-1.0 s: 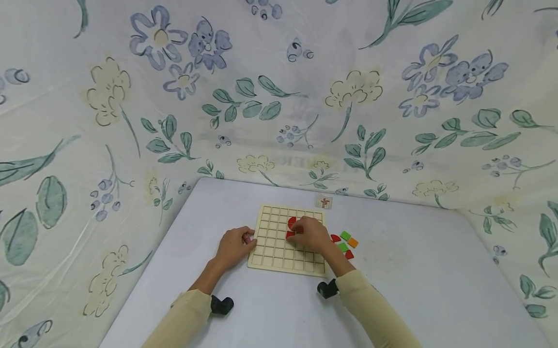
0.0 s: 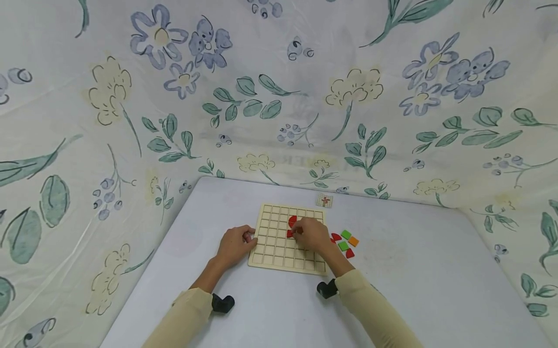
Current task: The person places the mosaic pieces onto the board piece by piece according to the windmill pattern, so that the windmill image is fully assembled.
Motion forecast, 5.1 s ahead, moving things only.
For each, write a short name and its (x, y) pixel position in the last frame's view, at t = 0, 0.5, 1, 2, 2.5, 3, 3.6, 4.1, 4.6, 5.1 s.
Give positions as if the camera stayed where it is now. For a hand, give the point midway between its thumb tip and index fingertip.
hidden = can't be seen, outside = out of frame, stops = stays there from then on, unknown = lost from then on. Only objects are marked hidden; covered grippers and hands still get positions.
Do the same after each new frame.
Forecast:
red quarter-circle mosaic piece: (336, 237) (336, 236) (335, 236) (336, 236) (336, 235) (332, 234) (321, 225) (300, 224) (285, 230) (283, 232)
right hand: (287, 234) (311, 231) (330, 231) (336, 236) (331, 238) (327, 233) (314, 225) (294, 224) (281, 226) (278, 227)

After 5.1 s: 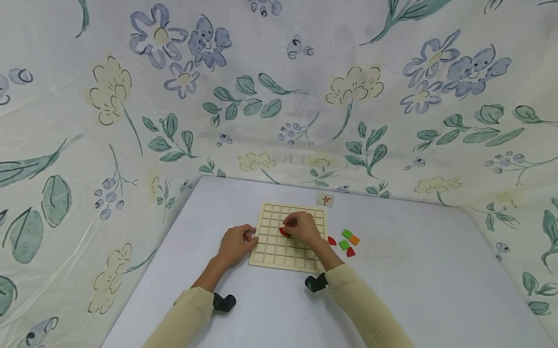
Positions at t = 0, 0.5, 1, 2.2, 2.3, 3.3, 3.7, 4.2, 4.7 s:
red quarter-circle mosaic piece: (331, 241) (331, 241) (331, 241) (331, 241) (331, 241) (332, 241) (332, 239) (330, 237) (318, 229)
right hand: (278, 226) (277, 229) (277, 232) (316, 229) (321, 230) (332, 239) (324, 240) (325, 240) (314, 230)

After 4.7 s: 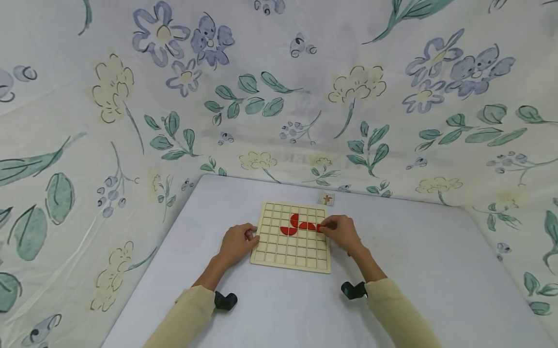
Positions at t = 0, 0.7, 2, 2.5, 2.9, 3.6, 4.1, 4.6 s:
red quarter-circle mosaic piece: (319, 228) (304, 231) stops
right hand: (315, 229) (300, 231) (299, 235) (307, 233) (319, 236) (344, 249) (346, 252) (346, 253)

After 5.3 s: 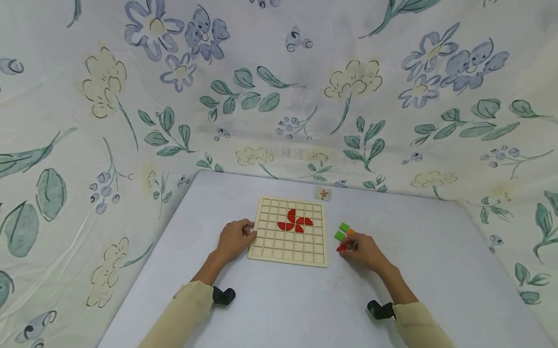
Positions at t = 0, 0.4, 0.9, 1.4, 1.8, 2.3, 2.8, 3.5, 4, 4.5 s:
red quarter-circle mosaic piece: (342, 248) (341, 241) (326, 233) (313, 228) (303, 235) stops
right hand: (336, 251) (331, 242) (315, 237) (305, 230) (299, 236) (296, 236) (296, 238) (308, 234) (337, 228) (341, 229)

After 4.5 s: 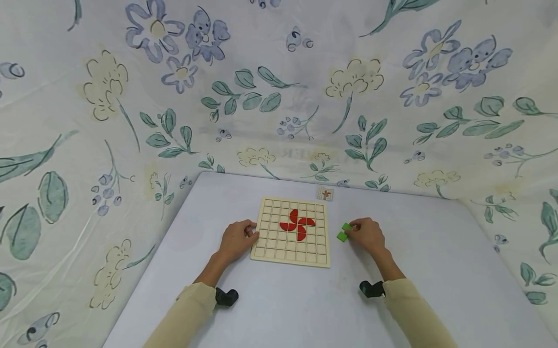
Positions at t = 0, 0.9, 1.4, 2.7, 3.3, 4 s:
green square mosaic piece: (346, 227) (345, 228) (317, 224) (292, 234) stops
right hand: (344, 229) (342, 230) (311, 227) (287, 236) (297, 236) (286, 238)

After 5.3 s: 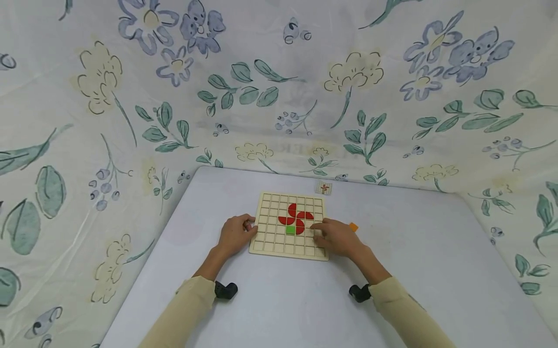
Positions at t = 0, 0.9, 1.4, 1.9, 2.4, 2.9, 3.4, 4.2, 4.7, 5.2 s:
orange square mosaic piece: (353, 227) (352, 226) (353, 228) (351, 229) (350, 229) (332, 227) (305, 236) (291, 239) stops
right hand: (306, 235) (343, 229) (349, 231) (349, 233) (345, 232) (327, 230) (300, 238) (286, 240) stops

